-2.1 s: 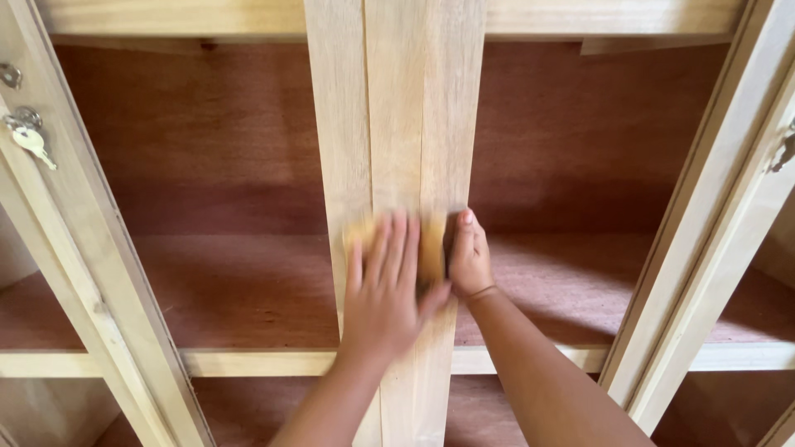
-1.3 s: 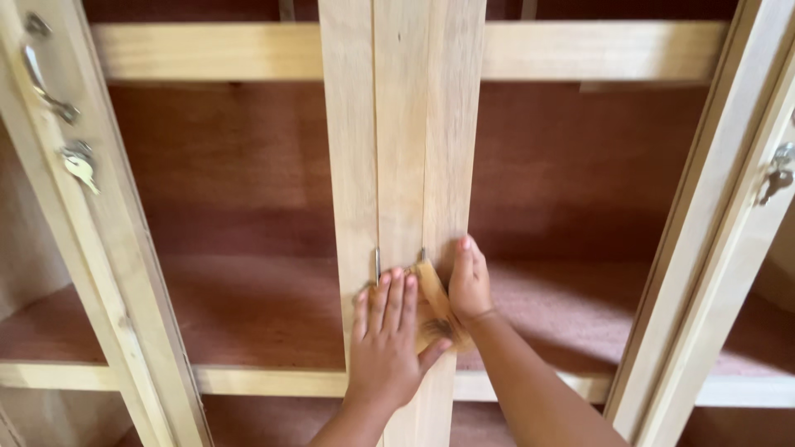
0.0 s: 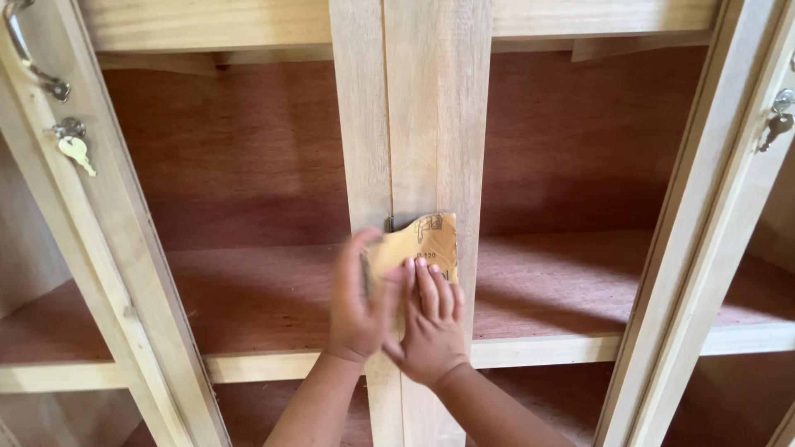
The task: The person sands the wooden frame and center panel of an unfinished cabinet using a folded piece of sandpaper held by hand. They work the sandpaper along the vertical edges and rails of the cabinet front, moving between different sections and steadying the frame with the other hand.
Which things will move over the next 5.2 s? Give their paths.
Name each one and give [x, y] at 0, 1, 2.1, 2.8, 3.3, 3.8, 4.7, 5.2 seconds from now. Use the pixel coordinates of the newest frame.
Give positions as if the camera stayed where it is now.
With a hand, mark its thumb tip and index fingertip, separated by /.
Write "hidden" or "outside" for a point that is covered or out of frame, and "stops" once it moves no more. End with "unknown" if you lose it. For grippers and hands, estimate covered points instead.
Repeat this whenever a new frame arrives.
folded yellow sandpaper: [412, 258] [438, 166] [436, 147] [451, 177] [458, 212] [473, 220] [461, 272] [459, 251]
left hand: [389, 269]/[374, 240] [341, 141]/[360, 161] [337, 152]/[355, 162] [332, 150]/[349, 170] [329, 147]/[346, 172] [327, 144]/[345, 167] stops
right hand: [382, 329]/[416, 271] [403, 207]/[434, 162] [379, 181]/[370, 128] [442, 186]/[445, 138] [452, 218]/[464, 180] [492, 194]/[473, 190] [448, 241]/[471, 207] [450, 222]/[467, 205]

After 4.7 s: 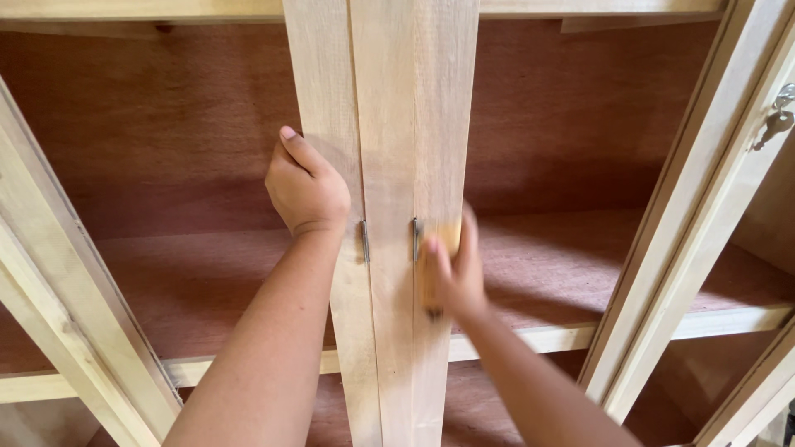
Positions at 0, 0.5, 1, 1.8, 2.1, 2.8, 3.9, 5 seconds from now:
folded yellow sandpaper: [440, 263] [438, 242] [437, 245] [435, 295] [443, 87] [440, 46] [437, 12] [407, 178]
left hand: [289, 125]/[315, 152] [286, 124]/[311, 148] [287, 131]/[309, 152] [283, 126]/[308, 151] [287, 127]/[310, 150] [290, 131]/[313, 155] [307, 138]/[324, 152] [302, 126]/[325, 146]
right hand: [426, 232]/[450, 194] [428, 212]/[446, 192] [436, 205]/[435, 208] [429, 252]/[432, 251] [441, 45]/[451, 67] [442, 11]/[468, 14] [383, 22]/outside [357, 182]/[374, 118]

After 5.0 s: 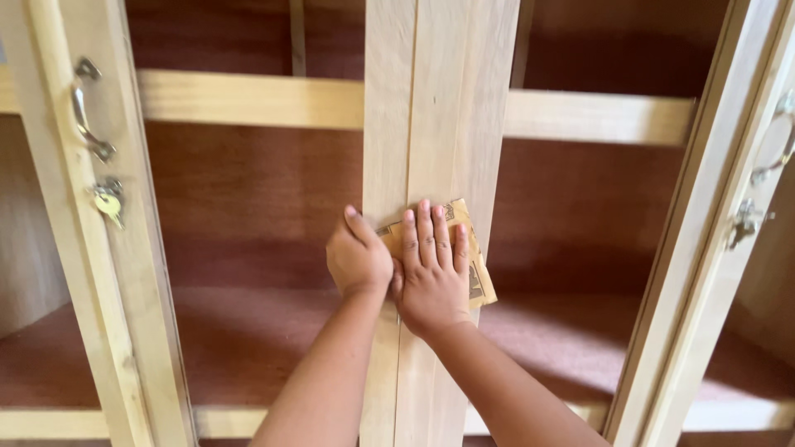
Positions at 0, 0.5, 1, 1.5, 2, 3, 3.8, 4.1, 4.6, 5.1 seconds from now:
folded yellow sandpaper: [437, 257] [417, 328] [403, 399] [376, 354] outside [377, 405] [421, 429] [425, 413] [429, 377] [435, 256]
left hand: [352, 208]/[366, 224] [347, 197]/[359, 209] outside/[415, 405] [386, 364]/[372, 355] [377, 439]/[353, 408] [412, 406]/[394, 366] [452, 440]/[468, 404] [452, 420]/[469, 388] [463, 398]/[462, 362] [470, 279]/[481, 229]
right hand: [394, 257]/[413, 206] [385, 347]/[410, 299] [430, 430]/[435, 376] [466, 330]/[476, 299] [465, 336]/[463, 311] [464, 334]/[465, 303] [518, 376]/[513, 346] [515, 377]/[508, 344] [509, 371]/[503, 338] [541, 334]/[533, 305]

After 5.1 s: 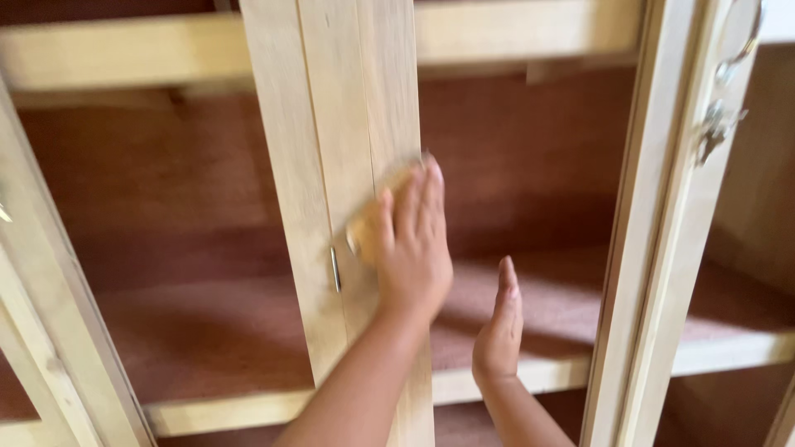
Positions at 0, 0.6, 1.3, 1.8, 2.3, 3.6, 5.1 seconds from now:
folded yellow sandpaper: [388, 217] [341, 129] [299, 116] outside outside outside [361, 172]
left hand: [429, 238]/[432, 181] [391, 152]/[388, 95] [368, 126]/[349, 60] outside outside outside outside
right hand: [511, 288]/[505, 260] [420, 124]/[431, 70] [349, 65]/outside [357, 60]/outside [362, 61]/outside [366, 63]/[428, 0] [362, 173]/[380, 124]

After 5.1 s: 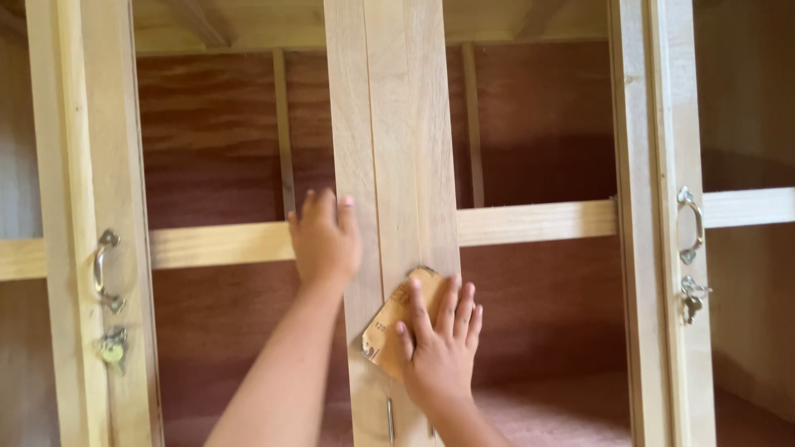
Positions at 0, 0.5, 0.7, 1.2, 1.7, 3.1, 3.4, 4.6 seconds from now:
folded yellow sandpaper: [405, 323] [411, 83] [413, 116] [417, 345] [411, 126] [390, 322] [390, 340] [427, 186]
left hand: [342, 197]/[328, 191] [343, 205]/[344, 215] [341, 202]/[342, 214] [334, 200]/[339, 209] [335, 202]/[340, 213] [348, 249]/[338, 211] [418, 346]/[410, 298] [453, 213]/[453, 170]
right hand: [406, 324]/[421, 284] [411, 90]/[419, 50] [407, 122]/[404, 76] [412, 347]/[419, 300] [409, 144]/[434, 96] [399, 319]/[392, 282] [452, 290]/[453, 253] [502, 352]/[513, 309]

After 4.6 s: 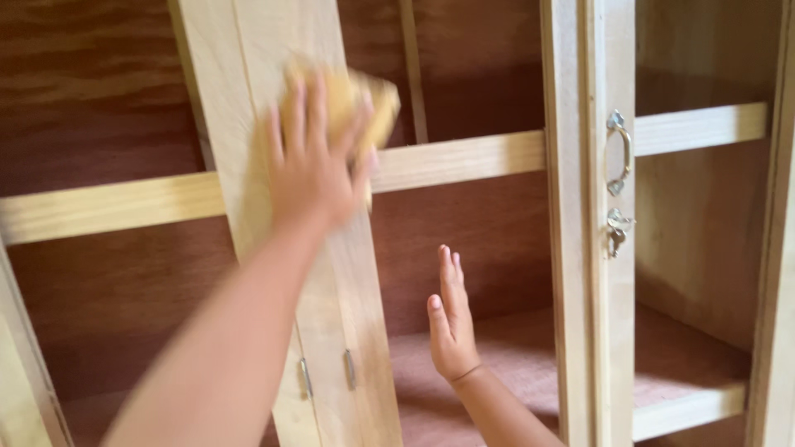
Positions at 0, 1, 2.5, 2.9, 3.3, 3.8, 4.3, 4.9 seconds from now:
folded yellow sandpaper: [338, 124] outside [348, 117] [274, 167] outside [273, 182] outside outside
left hand: [371, 154]/[368, 104] outside/[412, 419] [378, 111]/[357, 49] [314, 177]/[306, 125] [309, 15]/outside [318, 185]/[300, 120] outside outside
right hand: [433, 297]/[445, 253] [431, 399]/[424, 360] [397, 207]/[402, 170] [316, 179]/[350, 124] [318, 180]/[349, 128] [322, 145]/[344, 96] [308, 103]/[335, 55] [304, 106]/[332, 56]

